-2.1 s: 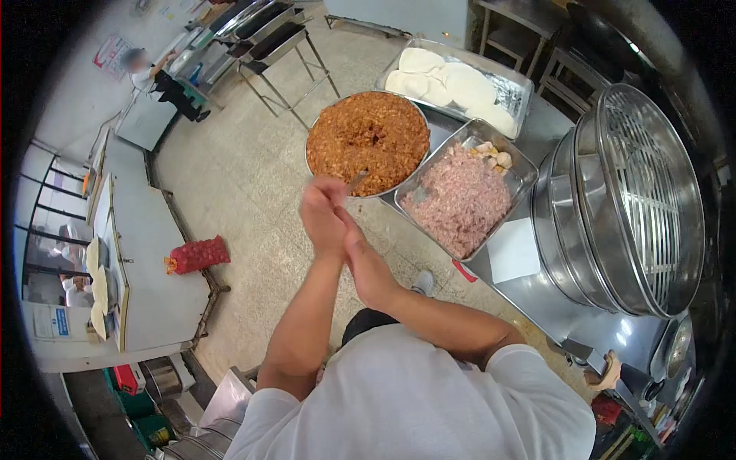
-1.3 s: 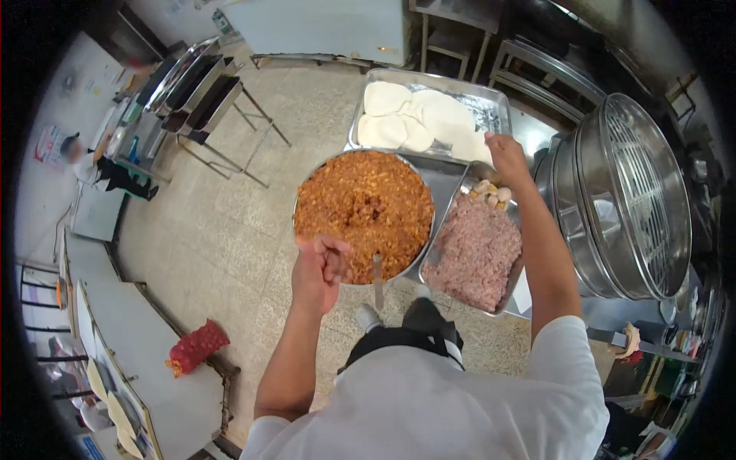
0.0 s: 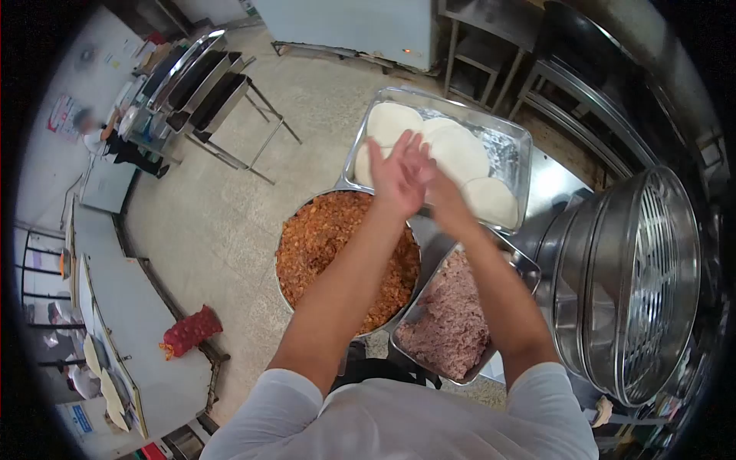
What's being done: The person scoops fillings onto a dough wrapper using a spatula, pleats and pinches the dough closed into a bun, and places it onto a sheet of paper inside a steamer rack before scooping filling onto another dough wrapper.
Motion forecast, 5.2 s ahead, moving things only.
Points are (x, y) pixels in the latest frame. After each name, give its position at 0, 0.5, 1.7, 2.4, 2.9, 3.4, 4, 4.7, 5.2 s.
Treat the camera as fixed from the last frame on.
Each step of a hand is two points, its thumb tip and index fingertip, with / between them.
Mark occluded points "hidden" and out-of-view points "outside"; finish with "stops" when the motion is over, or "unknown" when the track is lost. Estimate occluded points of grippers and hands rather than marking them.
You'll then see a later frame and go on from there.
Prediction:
round dough wrapper: (491, 201) (491, 201) (440, 200) (340, 202) (299, 254) (238, 265) (264, 319) (254, 335) (259, 307)
flat metal spatula: (347, 340) (347, 340) (347, 340) (347, 340) (344, 333) (341, 326) (431, 345) (363, 317) (338, 319)
left hand: (364, 140)/(413, 133) (426, 133)/(451, 141) (392, 165)/(434, 172) (247, 199)/(311, 187) (195, 239)/(241, 230) (178, 258)/(218, 244) (199, 304)/(245, 297) (193, 337)/(232, 316) (204, 304)/(236, 291)
right hand: (442, 159)/(434, 144) (442, 155)/(439, 143) (452, 203)/(451, 187) (382, 268)/(386, 248) (267, 262)/(251, 245) (344, 348)/(353, 345) (445, 382)/(446, 368) (380, 340)/(381, 329) (349, 335)/(351, 322)

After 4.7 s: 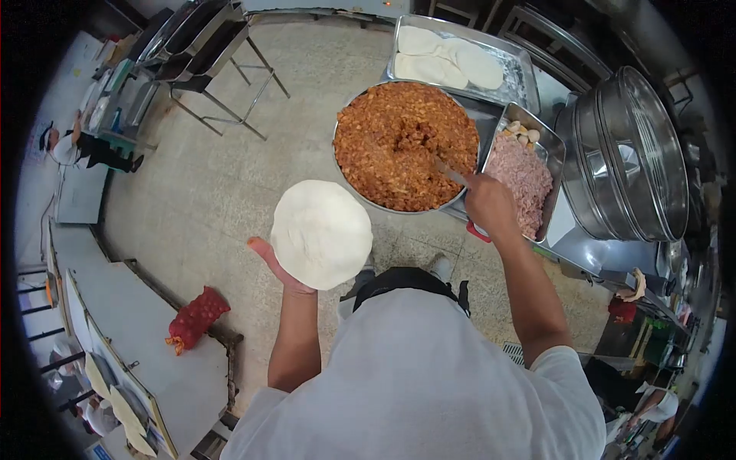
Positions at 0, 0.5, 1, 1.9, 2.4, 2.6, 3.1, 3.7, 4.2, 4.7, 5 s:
round dough wrapper: (321, 233) (305, 207) (360, 186) (322, 179) (326, 207) (337, 207) (377, 170) (367, 170) (336, 202) (353, 187) (372, 168)
flat metal spatula: (452, 174) (425, 181) (445, 186) (462, 168) (438, 200) (429, 198) (417, 169) (405, 187) (444, 176) (438, 177) (399, 170)
left hand: (247, 243)/(305, 198) (257, 200)/(297, 180) (331, 174)/(361, 160) (294, 176)/(322, 158) (291, 199)/(321, 180) (304, 195)/(333, 182) (351, 161)/(378, 147) (351, 163)/(365, 148) (287, 195)/(324, 174) (321, 177)/(351, 164) (347, 162)/(370, 146)
right hand: (475, 190)/(471, 183) (444, 192)/(441, 181) (460, 206)/(458, 191) (490, 201)/(483, 190) (454, 217)/(450, 205) (446, 215)/(445, 203) (451, 216)/(444, 196) (454, 223)/(442, 207) (465, 195)/(458, 184) (457, 200)/(454, 190) (444, 210)/(434, 192)

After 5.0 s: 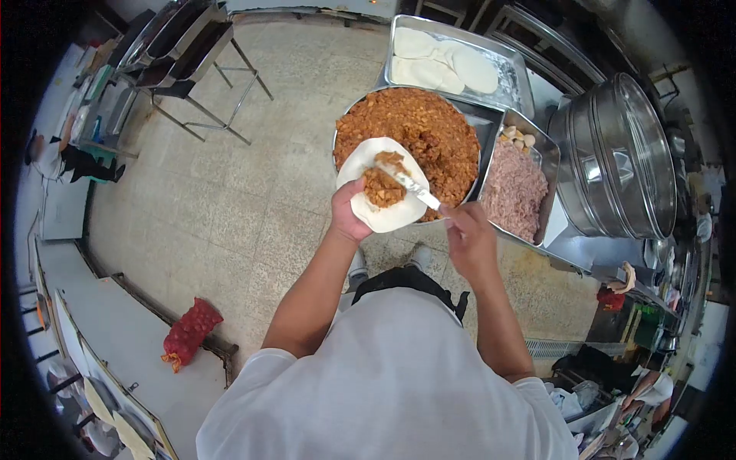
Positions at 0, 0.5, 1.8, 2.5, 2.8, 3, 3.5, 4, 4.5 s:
round dough wrapper: (383, 184) (377, 188) (365, 186) (351, 169) (329, 192) (324, 194) (342, 187) (380, 169) (386, 180)
flat metal spatula: (412, 186) (401, 188) (446, 158) (448, 181) (433, 179) (433, 177) (427, 177) (404, 180) (424, 189)
left hand: (358, 179)/(378, 159) (353, 185)/(371, 165) (330, 180)/(357, 162) (324, 164)/(346, 145) (294, 188)/(321, 164) (281, 197)/(311, 170) (309, 181)/(337, 163) (362, 166)/(376, 146) (361, 167)/(385, 152)
right hand: (456, 225)/(448, 209) (453, 221)/(444, 208) (464, 176)/(463, 169) (474, 207)/(472, 198) (462, 202)/(460, 193) (457, 195)/(455, 186) (449, 196)/(448, 189) (445, 220)/(440, 205) (462, 228)/(458, 216)

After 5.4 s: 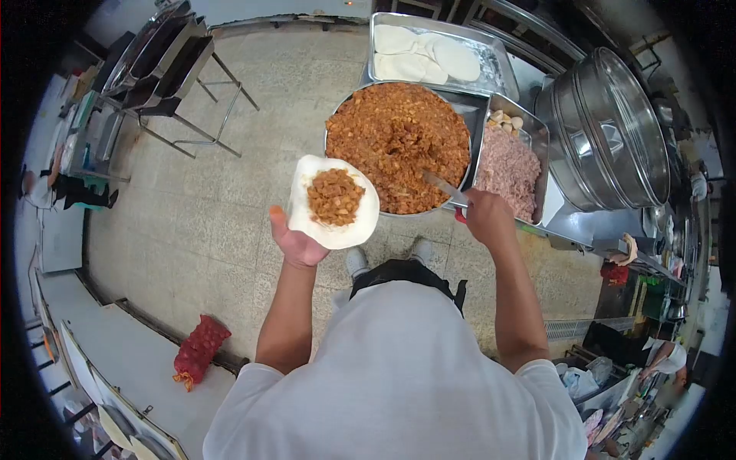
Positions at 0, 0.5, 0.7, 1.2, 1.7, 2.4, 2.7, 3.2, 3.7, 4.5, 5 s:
round dough wrapper: (333, 201) (369, 200) (381, 191) (407, 196) (438, 206) (449, 221) (453, 228) (459, 190) (491, 185) (448, 198) (451, 189)
flat metal spatula: (445, 187) (451, 185) (433, 185) (432, 210) (534, 174) (507, 160) (496, 164) (529, 157) (519, 199) (505, 186) (499, 174)
left hand: (276, 208)/(324, 174) (327, 185)/(365, 173) (356, 180)/(386, 165) (384, 187)/(409, 171) (409, 200)/(428, 179) unknown
right hand: (474, 204)/(470, 199) (473, 214)/(472, 204) (473, 224)/(472, 210) (480, 245)/(476, 232) (553, 197)/(547, 189) (518, 172)/(514, 164) (508, 174)/(502, 166) (539, 174)/(537, 165) (547, 223)/(544, 211) (523, 196)/(517, 192) (515, 187)/(510, 179)

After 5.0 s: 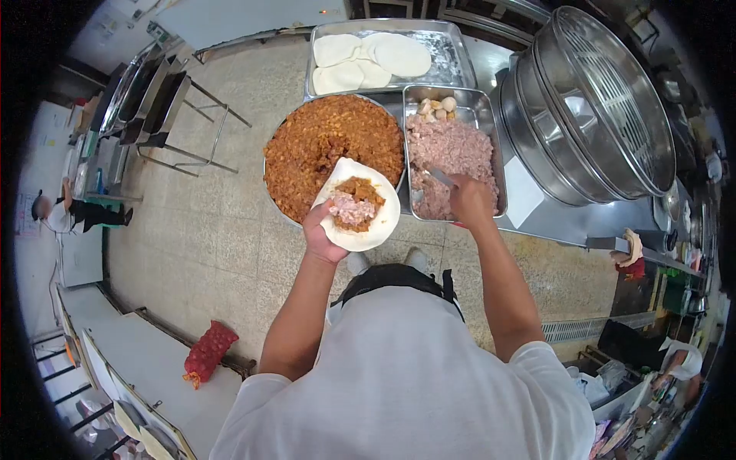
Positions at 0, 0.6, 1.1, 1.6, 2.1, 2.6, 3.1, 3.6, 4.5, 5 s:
round dough wrapper: (357, 205) (381, 187) (375, 186) (411, 183) (376, 169) (344, 178) (341, 200) (327, 203) (383, 199) (356, 206)
flat metal spatula: (439, 176) (452, 169) (458, 181) (448, 194) (412, 204) (399, 208) (368, 227) (373, 240) (441, 185) (467, 139)
left hand: (325, 202)/(350, 181) (352, 179)/(374, 163) (347, 178)/(371, 160) (385, 175)/(409, 157) (354, 170)/(376, 140) (328, 184)/(350, 153) (312, 189)/(348, 169) (293, 201)/(333, 172) (359, 209)/(381, 174) (294, 207)/(338, 176)
right hand: (459, 189)/(454, 180) (470, 184)/(466, 176) (473, 195)/(471, 184) (481, 219)/(477, 206) (456, 239)/(450, 227) (438, 242)/(434, 230) (415, 269)/(409, 255) (430, 274)/(420, 259) (481, 210)/(472, 199) (504, 158)/(496, 147)

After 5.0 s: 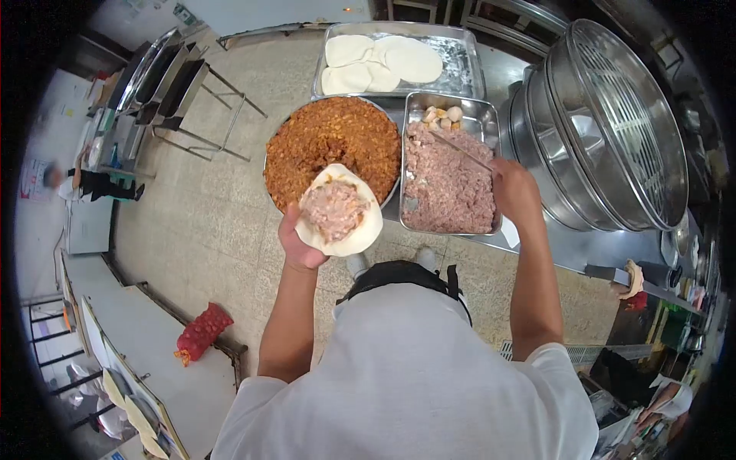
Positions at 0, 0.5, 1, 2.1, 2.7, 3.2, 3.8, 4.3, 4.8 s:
round dough wrapper: (339, 210) (340, 218) (336, 219) (332, 222) (369, 234) (398, 191) (412, 166) (403, 177) (365, 193)
flat metal spatula: (462, 152) (439, 150) (456, 137) (439, 135) (443, 139) (474, 142) (462, 171) (419, 196) (461, 236)
boiled egg piece: hidden hidden hidden (427, 123) (432, 125) (440, 118) (419, 150) (406, 161) (363, 177)
left hand: (277, 207)/(326, 180) (291, 212)/(329, 191) (282, 221)/(321, 192) (278, 223)/(317, 195) (316, 244)/(350, 211) (363, 190)/(384, 168) (395, 155)/(413, 140) (385, 174)/(408, 158) (337, 187)/(371, 166)
right hand: (500, 174)/(492, 163) (467, 160)/(462, 157) (485, 150)/(483, 147) (467, 141)/(463, 140) (467, 147)/(459, 139) (506, 160)/(498, 149) (497, 208)/(494, 194) (463, 245)/(459, 230) (481, 247)/(483, 242)

